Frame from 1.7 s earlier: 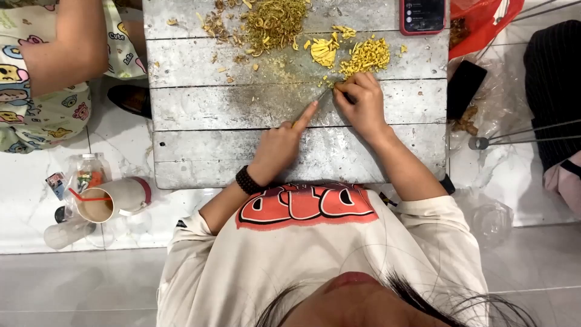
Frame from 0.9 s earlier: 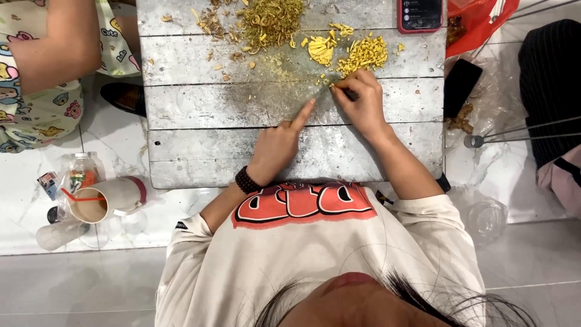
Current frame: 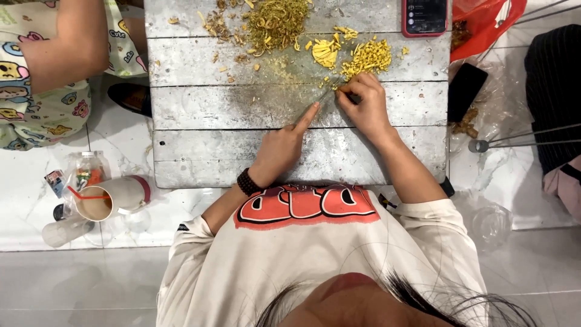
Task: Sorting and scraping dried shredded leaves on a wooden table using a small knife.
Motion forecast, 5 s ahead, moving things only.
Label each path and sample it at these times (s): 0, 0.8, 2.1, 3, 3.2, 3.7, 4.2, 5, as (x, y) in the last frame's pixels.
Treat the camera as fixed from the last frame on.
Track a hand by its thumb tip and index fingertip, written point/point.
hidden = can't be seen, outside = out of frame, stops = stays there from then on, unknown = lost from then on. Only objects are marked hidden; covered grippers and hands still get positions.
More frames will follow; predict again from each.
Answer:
small knife with yellow handle: (319, 102) (321, 103) (323, 104) (322, 107) (321, 103) (299, 93) (304, 92) (307, 95)
left hand: (295, 138)/(317, 106) (296, 138)/(319, 106) (296, 141)/(321, 108) (298, 140)/(321, 111) (298, 139)/(319, 109) (293, 126)/(290, 98) (295, 125)/(296, 95) (297, 127)/(297, 97)
right hand: (339, 93)/(341, 92) (340, 95)/(341, 93) (341, 96)/(341, 94) (349, 88)/(351, 86) (363, 76)/(365, 76) (316, 118)/(312, 96) (317, 116)/(313, 87) (328, 69)/(333, 67)

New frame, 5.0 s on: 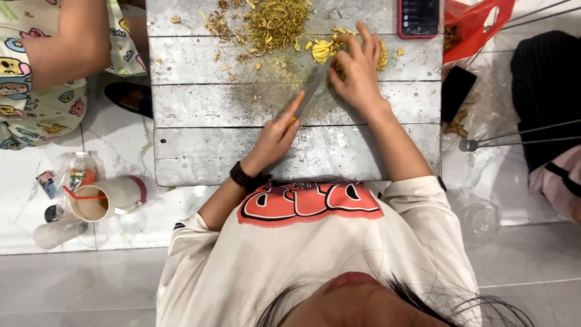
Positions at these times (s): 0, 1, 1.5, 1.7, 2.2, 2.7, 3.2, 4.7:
smartphone in red-pink case: (418, 14) (418, 14) (418, 14) (418, 14) (418, 14) (412, 11) (372, 31) (322, 66)
left hand: (298, 124)/(300, 95) (280, 130)/(300, 96) (279, 127)/(299, 95) (283, 125)/(300, 95) (276, 134)/(304, 96) (292, 128)/(295, 100) (308, 94)/(311, 64) (297, 89)/(291, 60)
right hand: (328, 69)/(333, 66) (318, 86)/(320, 80) (318, 87)/(322, 80) (317, 87)/(322, 80) (318, 89)/(321, 80) (393, 11)/outside (354, 56)/(396, 20) (320, 112)/(350, 53)

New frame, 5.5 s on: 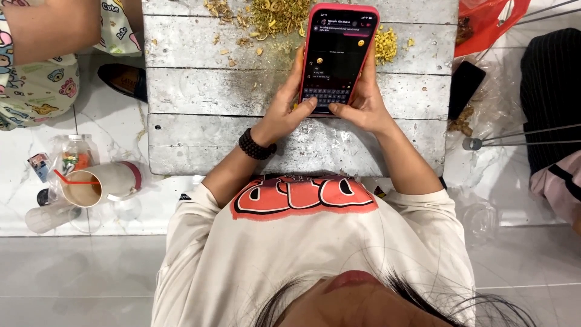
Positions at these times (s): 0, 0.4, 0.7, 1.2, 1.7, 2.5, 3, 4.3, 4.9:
smartphone in red-pink case: (336, 60) (349, 62) (347, 62) (343, 62) (333, 59) stops
left hand: (316, 96)/(300, 48) (330, 111)/(316, 58) (331, 110)/(315, 56) (325, 106)/(309, 56) (314, 96)/(298, 50) (316, 95)/(296, 48) (319, 97)/(296, 50) (310, 93)/(296, 50) (317, 99)/(297, 48)
right hand: (329, 104)/(371, 39) (341, 79)/(374, 33) (343, 75)/(375, 34) (328, 89)/(376, 35) (331, 106)/(365, 39) (328, 108)/(363, 42) (325, 108)/(367, 42) (331, 108)/(363, 40) (326, 109)/(366, 40)

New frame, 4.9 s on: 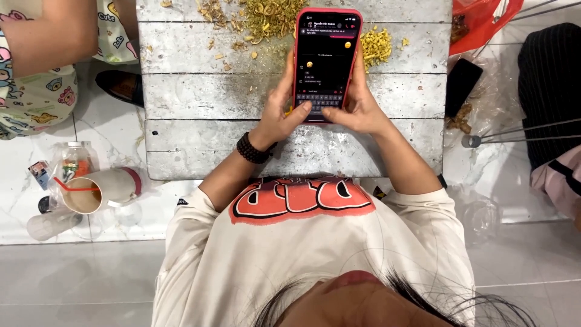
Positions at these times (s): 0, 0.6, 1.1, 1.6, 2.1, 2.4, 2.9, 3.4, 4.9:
small knife with yellow handle: hidden hidden (289, 109) (289, 109) (289, 109) (289, 109) (289, 109) (289, 109) (286, 82)
smartphone in red-pink case: (325, 64) (324, 65) (324, 67) (313, 81) (325, 67) (336, 60) (370, 47) (424, 30) hidden
left hand: (312, 101)/(291, 51) (307, 98)/(291, 51) (301, 89)/(284, 50) (304, 96)/(305, 79) (328, 109)/(334, 79) (326, 110)/(298, 50) (303, 101)/(291, 52) (310, 94)/(305, 60) (277, 109)/(282, 84)
right hand: (322, 110)/(359, 42) (320, 114)/(357, 44) (340, 78)/(349, 35) (333, 83)/(323, 53) (362, 66)/(340, 46) (378, 54)/(347, 44) (400, 40)/(363, 29) (469, 24)/(414, 1) unknown

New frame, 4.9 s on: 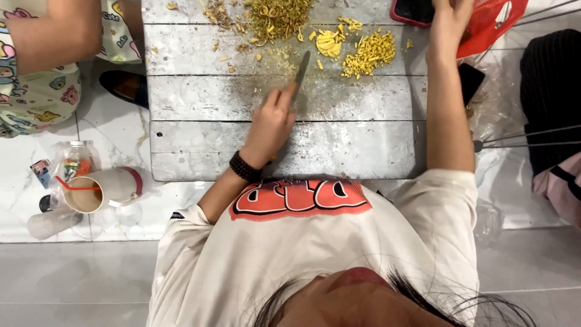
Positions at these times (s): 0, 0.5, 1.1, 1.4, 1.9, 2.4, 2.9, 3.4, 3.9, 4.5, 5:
small knife with yellow handle: (298, 79) (320, 74) (319, 87) (322, 83) (324, 81) (323, 81) (325, 81) (326, 80) (325, 81) (324, 73) (342, 79)
left hand: (287, 107)/(293, 82) (312, 91)/(315, 68) (311, 100)/(319, 81) (312, 102)/(319, 81) (312, 102)/(320, 82) (313, 101)/(319, 82) (314, 102)/(320, 82) (305, 103)/(318, 82) (312, 98)/(319, 81) (309, 96)/(318, 76) (333, 97)/(338, 76)

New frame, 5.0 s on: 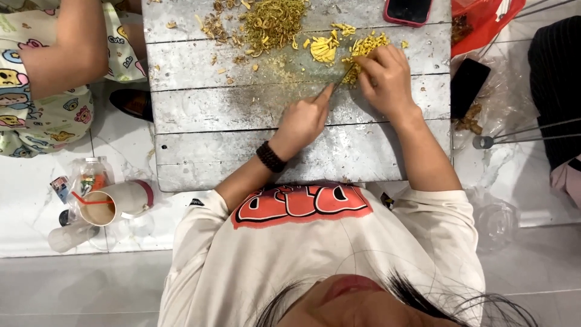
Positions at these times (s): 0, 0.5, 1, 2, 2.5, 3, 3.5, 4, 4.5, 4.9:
small knife with yellow handle: (333, 86) (336, 83) (333, 75) (332, 76) (331, 99) (326, 106) (331, 109) (330, 103) (331, 102) (330, 109)
left hand: (327, 104)/(331, 83) (325, 95)/(336, 83) (323, 85)/(333, 72) (323, 99)/(322, 75) (313, 116)/(322, 89) (311, 120)/(323, 92) stops
right hand: (362, 66)/(356, 58) (390, 54)/(384, 47) (375, 64)/(377, 57) (345, 71)/(345, 64) (330, 105)/(328, 93) (329, 107)/(327, 97) (329, 110)/(330, 101) (326, 111)/(328, 103) (326, 107)/(329, 102) (325, 112)/(328, 103)

